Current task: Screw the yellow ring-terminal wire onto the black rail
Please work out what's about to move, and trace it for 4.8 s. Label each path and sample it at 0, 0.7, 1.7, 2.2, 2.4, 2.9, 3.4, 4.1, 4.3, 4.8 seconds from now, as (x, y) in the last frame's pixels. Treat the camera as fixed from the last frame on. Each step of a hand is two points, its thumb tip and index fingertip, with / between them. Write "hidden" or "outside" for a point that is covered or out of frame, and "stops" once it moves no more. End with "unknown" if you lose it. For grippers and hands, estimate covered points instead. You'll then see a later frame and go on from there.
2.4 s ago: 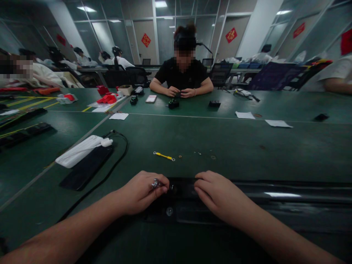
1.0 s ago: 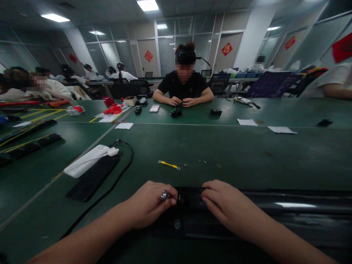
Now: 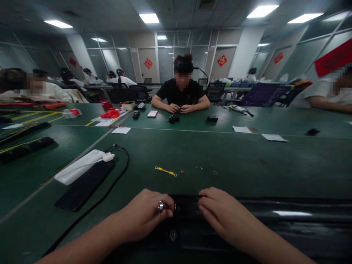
right hand: (203, 208)/(199, 212) (202, 207)/(199, 212) (203, 208)/(199, 212) (203, 208)/(199, 212) (203, 208)/(199, 213) (203, 208)/(199, 212) (203, 207)/(199, 212) (202, 208)/(199, 213) (201, 210)/(199, 211) (211, 225)/(210, 215)

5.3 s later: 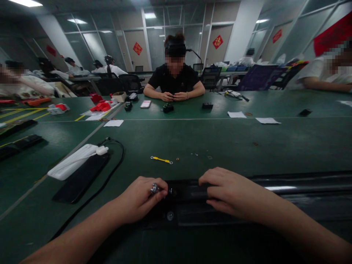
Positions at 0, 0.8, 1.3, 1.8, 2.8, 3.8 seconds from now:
right hand: (210, 201)/(207, 199) (211, 202)/(212, 206) (212, 203)/(216, 206) (215, 200)/(212, 208) stops

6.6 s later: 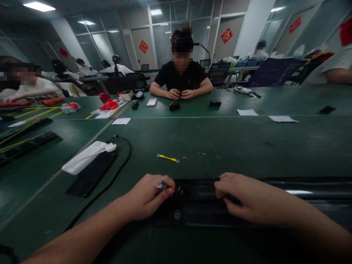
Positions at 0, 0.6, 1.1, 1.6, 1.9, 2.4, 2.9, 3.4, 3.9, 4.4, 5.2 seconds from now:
left hand: (170, 190)/(172, 194) (169, 189)/(172, 193) (172, 191)/(174, 193) (173, 189)/(175, 191) (173, 188)/(174, 190) (172, 186)/(173, 188) (172, 186)/(174, 189) (174, 187)/(176, 189) (176, 185)/(177, 189) (173, 184)/(176, 187) (173, 183)/(175, 189)

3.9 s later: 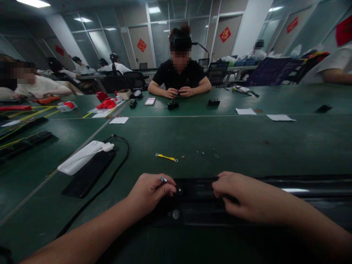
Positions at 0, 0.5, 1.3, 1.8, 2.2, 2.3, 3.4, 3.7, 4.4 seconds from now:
left hand: (174, 185)/(175, 189) (172, 183)/(174, 186) (171, 182)/(173, 188) (170, 182)/(172, 188) (170, 182)/(172, 187) (171, 182)/(173, 187) (170, 181)/(173, 187) stops

